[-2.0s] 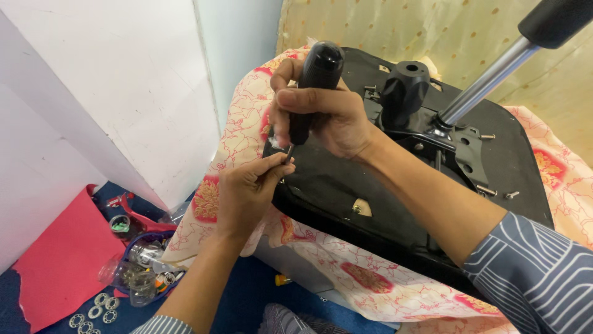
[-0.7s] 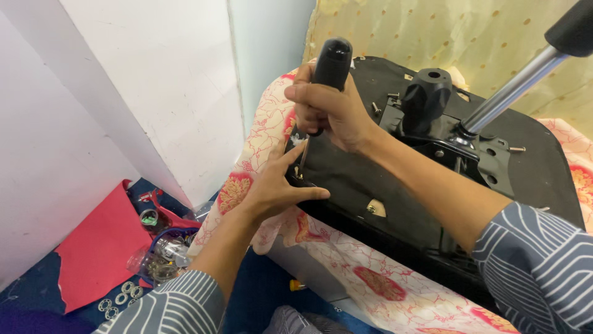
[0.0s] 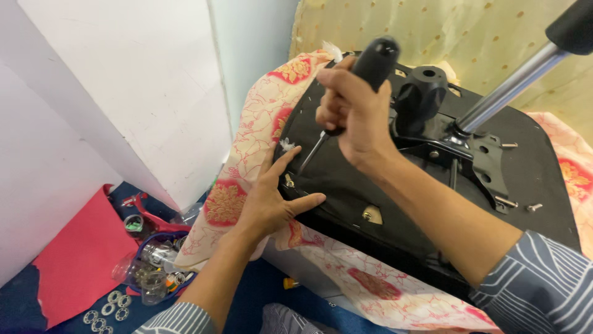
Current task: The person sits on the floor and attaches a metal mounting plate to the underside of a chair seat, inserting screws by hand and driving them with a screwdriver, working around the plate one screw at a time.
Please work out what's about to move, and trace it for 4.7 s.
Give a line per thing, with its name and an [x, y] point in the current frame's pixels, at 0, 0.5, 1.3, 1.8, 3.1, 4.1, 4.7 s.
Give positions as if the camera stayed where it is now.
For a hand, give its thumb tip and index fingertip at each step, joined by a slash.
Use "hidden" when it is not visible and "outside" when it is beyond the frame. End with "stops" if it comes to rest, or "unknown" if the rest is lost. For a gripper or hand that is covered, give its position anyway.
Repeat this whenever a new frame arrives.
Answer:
black-handled screwdriver: [352, 97] outside outside outside outside outside outside
small brass screw: hidden hidden [543, 198] [524, 211] [508, 206] [517, 205] [517, 209]
left hand: [322, 201]/[297, 146] [439, 214]/[436, 191] [552, 205]/[549, 197] [523, 217]/[525, 211] [501, 207]/[518, 204] [508, 207]/[525, 193] [510, 209]/[527, 197]
right hand: [329, 75]/[343, 84] outside outside outside outside outside outside

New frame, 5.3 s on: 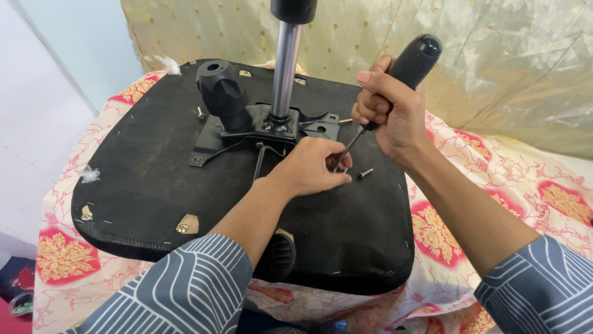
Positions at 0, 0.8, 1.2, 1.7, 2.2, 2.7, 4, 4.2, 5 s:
black-handled screwdriver: [389, 95] [385, 103] [404, 98] [388, 114] [372, 111] [382, 117] [371, 110] [362, 108] [376, 110]
left hand: [343, 178]/[343, 167] [336, 183]/[344, 158] [336, 182]/[345, 159] [333, 178]/[346, 159] [344, 173]/[347, 164] [348, 166]/[352, 159] [345, 163]/[355, 160] [344, 162]/[351, 163] [353, 160]/[350, 154]
right hand: [364, 74]/[383, 84] [362, 107]/[375, 81] [386, 102]/[402, 73] [369, 118]/[382, 98] [357, 124]/[369, 93] [351, 124]/[374, 109] [352, 138]/[360, 99] [357, 133]/[354, 100] [374, 130]/[370, 91]

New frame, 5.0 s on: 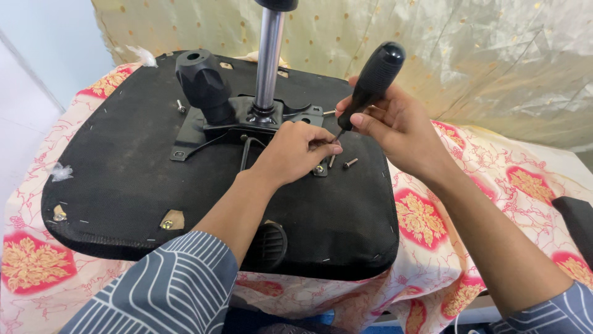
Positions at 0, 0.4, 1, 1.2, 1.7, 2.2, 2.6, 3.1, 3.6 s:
black-handled screwdriver: [359, 100] [357, 105] [350, 105] [348, 104] [349, 108] [343, 98] [335, 100] [332, 104] [324, 105]
left hand: [339, 150]/[335, 145] [339, 155]/[334, 149] [331, 156]/[333, 150] [330, 155]/[336, 150] [335, 157]/[336, 152] [330, 154]/[326, 147] [323, 149]/[328, 147] [326, 154]/[331, 153] [321, 153]/[327, 146]
right hand: [358, 120]/[354, 81] [354, 125]/[346, 82] [337, 128]/[338, 95] [338, 130]/[337, 89] [327, 131]/[334, 102] [333, 123]/[333, 98] [332, 128]/[331, 91] [317, 138]/[330, 116] [323, 136]/[313, 102]

